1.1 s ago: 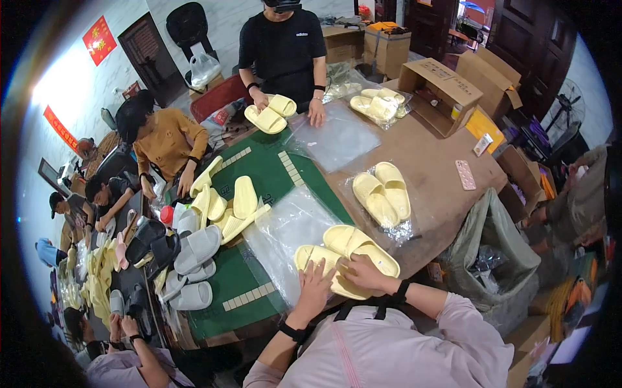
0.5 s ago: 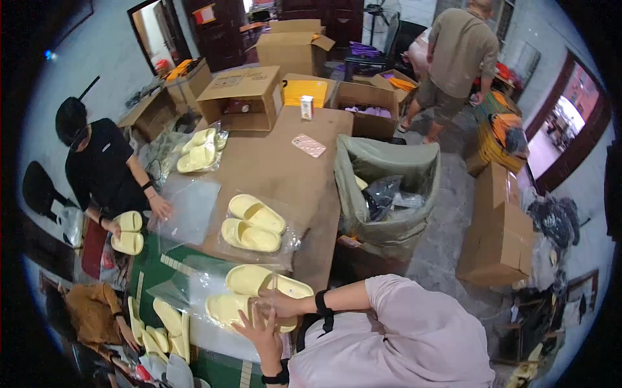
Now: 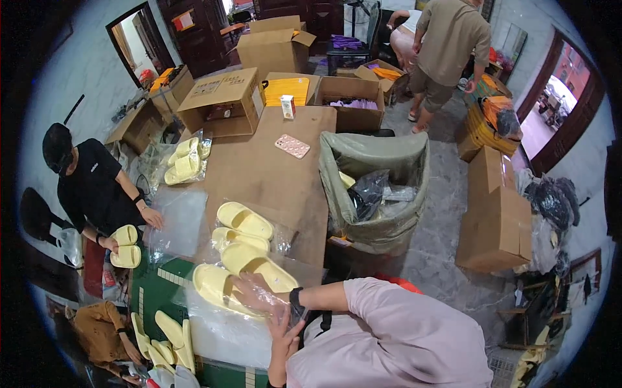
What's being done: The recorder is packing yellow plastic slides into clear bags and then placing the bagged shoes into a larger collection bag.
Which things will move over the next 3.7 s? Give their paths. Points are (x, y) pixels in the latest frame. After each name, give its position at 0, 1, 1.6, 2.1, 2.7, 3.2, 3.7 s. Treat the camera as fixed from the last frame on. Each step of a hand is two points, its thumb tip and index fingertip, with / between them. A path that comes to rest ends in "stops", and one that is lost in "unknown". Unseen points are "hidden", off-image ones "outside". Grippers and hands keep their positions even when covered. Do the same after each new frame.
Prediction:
pair of yellow slides: (243, 278) (236, 221) stops
clear plastic bag: (248, 283) (247, 229) stops
left hand: (302, 333)/(307, 321) (288, 344)/(279, 338) (294, 343)/(282, 333) (291, 350)/(278, 335) (247, 348)/(231, 355) (238, 343)/(220, 351) (248, 349)/(233, 357)
right hand: (237, 295)/(233, 279) (267, 271)/(262, 266) (290, 332)/(280, 329) (281, 332)/(273, 323) (273, 336)/(257, 331) stops

